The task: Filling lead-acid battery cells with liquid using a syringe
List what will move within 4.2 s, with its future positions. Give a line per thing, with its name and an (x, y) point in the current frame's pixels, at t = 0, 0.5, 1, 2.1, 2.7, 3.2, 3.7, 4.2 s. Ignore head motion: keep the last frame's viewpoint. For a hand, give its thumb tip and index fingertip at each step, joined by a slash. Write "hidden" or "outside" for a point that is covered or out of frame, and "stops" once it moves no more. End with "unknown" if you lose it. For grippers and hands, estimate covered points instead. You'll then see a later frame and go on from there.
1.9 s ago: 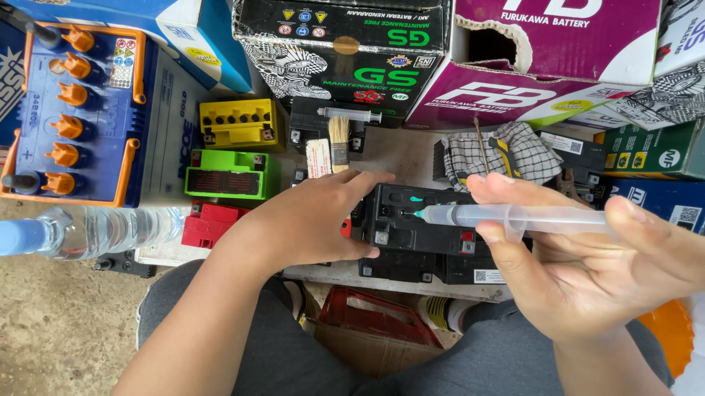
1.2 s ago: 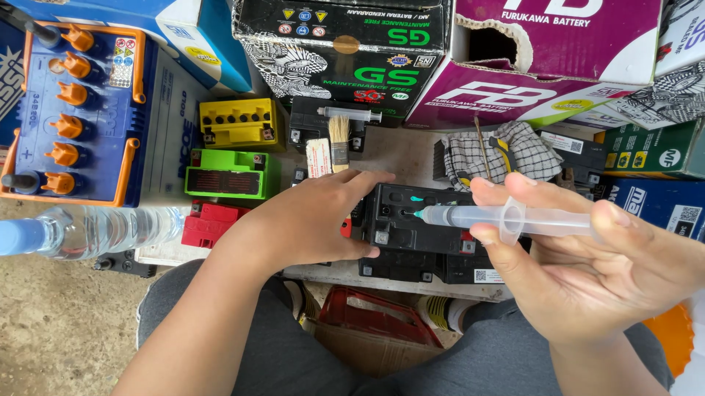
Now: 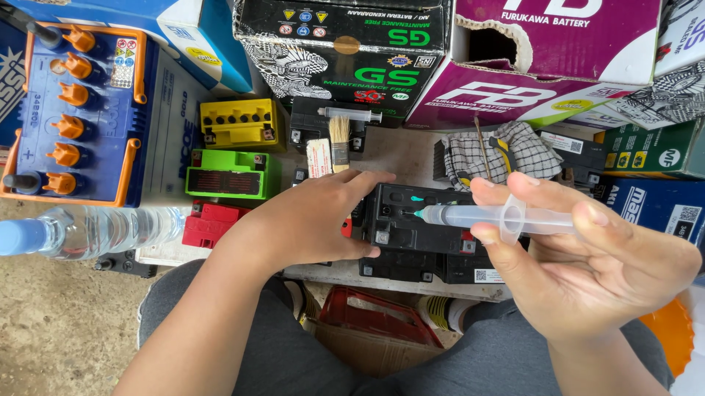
large clear syringe with green needle hub: (489, 217) (488, 216) (487, 217) (481, 217) (477, 218) (474, 218) stops
right hand: (489, 228)/(606, 210) (490, 226)/(591, 203) (493, 230)/(582, 205) (484, 233)/(558, 214) (481, 233)/(541, 214) (477, 232)/(535, 211) (472, 232)/(526, 209) (472, 234)/(521, 213)

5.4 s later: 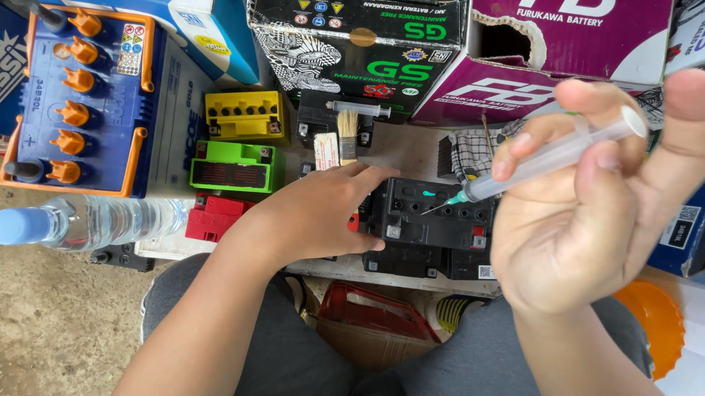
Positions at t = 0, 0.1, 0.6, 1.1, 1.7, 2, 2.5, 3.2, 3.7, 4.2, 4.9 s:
large clear syringe with green needle hub: (538, 165) (525, 157) (467, 161) (443, 173) (442, 172) (446, 172) (458, 174) (518, 171) (510, 167) (511, 164) (515, 165)
left hand: (377, 247)/(394, 175) (376, 246)/(395, 174) (379, 251)/(395, 173) (426, 199)/(452, 167) (437, 199)/(451, 163) (438, 201)/(449, 161) (441, 206)/(452, 165) (486, 198)/(515, 160) (477, 198)/(501, 155) (479, 194)/(505, 163) (480, 194)/(505, 158)
right hand: (605, 150)/(642, 92) (597, 141)/(633, 77) (516, 150)/(517, 109) (469, 168)/(484, 109) (468, 155)/(456, 133) (472, 152)/(462, 134) (506, 147)/(487, 135) (610, 157)/(584, 127) (602, 149)/(570, 125) (610, 141)/(569, 119) (629, 139)/(587, 111)

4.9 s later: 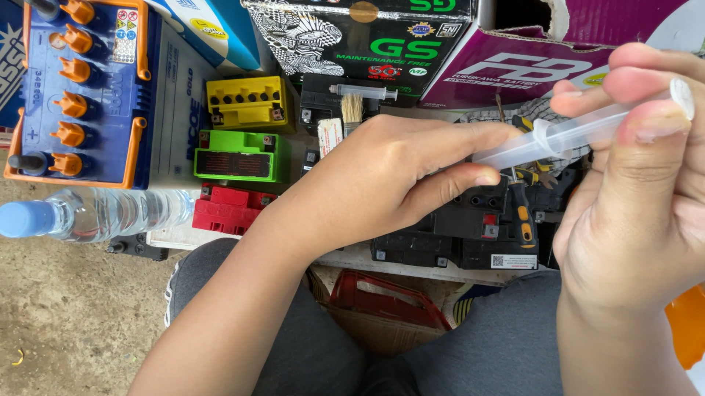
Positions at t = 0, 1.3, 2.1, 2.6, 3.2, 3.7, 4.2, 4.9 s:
large clear syringe with green needle hub: (531, 146) (537, 156) (543, 165) (542, 164) (540, 164) (543, 165) (569, 154) (591, 155)
left hand: (491, 179)/(519, 139) (498, 192)/(525, 166) (497, 199)/(527, 169) (495, 196)/(526, 163) (492, 195)/(524, 161) (495, 199)/(530, 159) (479, 181)/(516, 128) (358, 159)/(409, 130)
right hand: (668, 112)/(616, 82) (692, 126)/(636, 100) outside/(659, 130) (699, 156)/(655, 140) (698, 154)/(657, 141) outside/(667, 147) (560, 161)/(553, 122) (604, 153)/(599, 128)

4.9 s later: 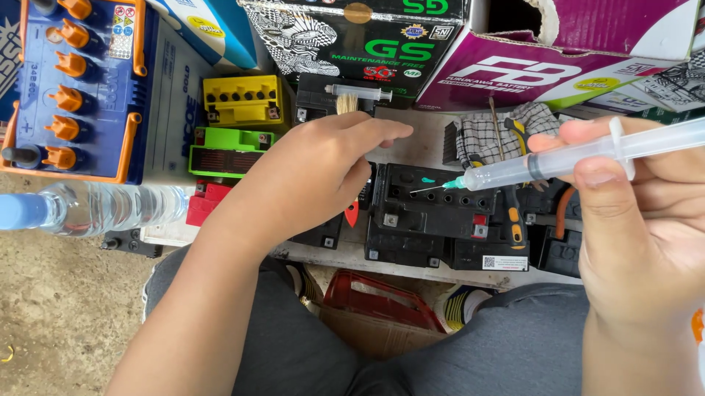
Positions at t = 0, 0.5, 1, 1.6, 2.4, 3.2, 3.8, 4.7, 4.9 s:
large clear syringe with green needle hub: (578, 157) (541, 158) (526, 164) (521, 165) (519, 165) (516, 166) (513, 167) stops
right hand: (590, 155)/(586, 131) (543, 156)/(555, 138) (530, 157)/(538, 155) (535, 158)/(668, 98) (529, 168)/(675, 104) (529, 169)/(654, 111) (527, 171)/(637, 114) (525, 171)/(614, 124) (524, 171)/(608, 127)

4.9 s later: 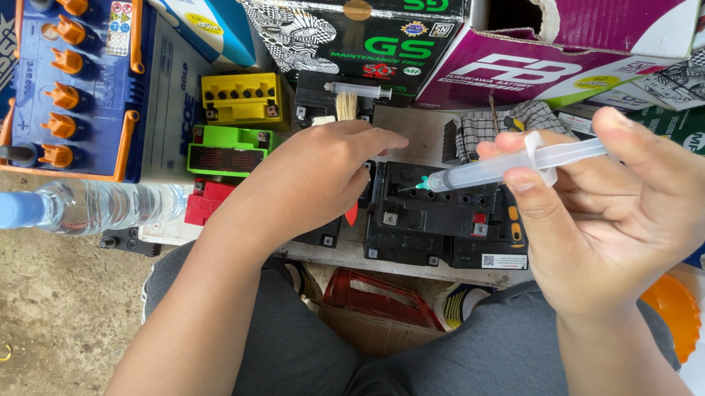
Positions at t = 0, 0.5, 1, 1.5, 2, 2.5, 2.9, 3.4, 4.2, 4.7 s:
large clear syringe with green needle hub: (508, 166) (505, 168) (503, 169) (500, 170) (498, 171) (496, 168) (511, 173) (518, 184) outside outside
left hand: (351, 164)/(401, 141) (349, 165)/(402, 142) (348, 166)/(401, 143) (349, 166)/(400, 143) (350, 166)/(399, 142) (350, 166)/(399, 142) (347, 167)/(398, 143) (339, 167)/(389, 141) outside outside
right hand: (525, 170)/(610, 126) (522, 167)/(597, 133) (526, 168)/(590, 147) (520, 172)/(579, 143) (524, 174)/(570, 147) (527, 163)/(568, 139) (540, 168)/(595, 145) (548, 181)/(614, 161) (702, 390)/outside outside

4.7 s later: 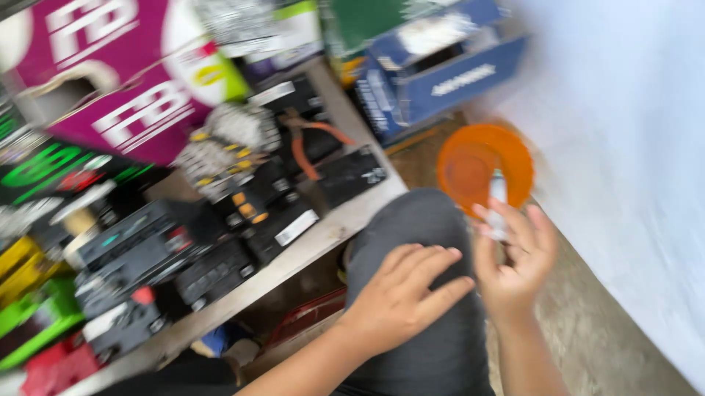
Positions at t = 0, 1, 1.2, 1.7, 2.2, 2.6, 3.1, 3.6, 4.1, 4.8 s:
large clear syringe with green needle hub: (498, 201) (504, 174) (496, 172) (501, 174) (503, 164) (497, 162) (491, 160) stops
left hand: (448, 288)/(468, 279) (477, 208)/(483, 196) (471, 201)/(478, 194) (480, 176)/(479, 173) (485, 173)/(483, 155) (487, 171)/(477, 151) (484, 167)/(468, 153) (482, 169)/(469, 153) (481, 170)/(477, 159) (488, 170)/(477, 157)
right hand: (485, 231)/(532, 210) (487, 202)/(511, 167) (484, 200)/(502, 166) (479, 190)/(498, 169) (480, 181)/(486, 167) (481, 179)/(488, 169) (475, 181)/(479, 169) stops

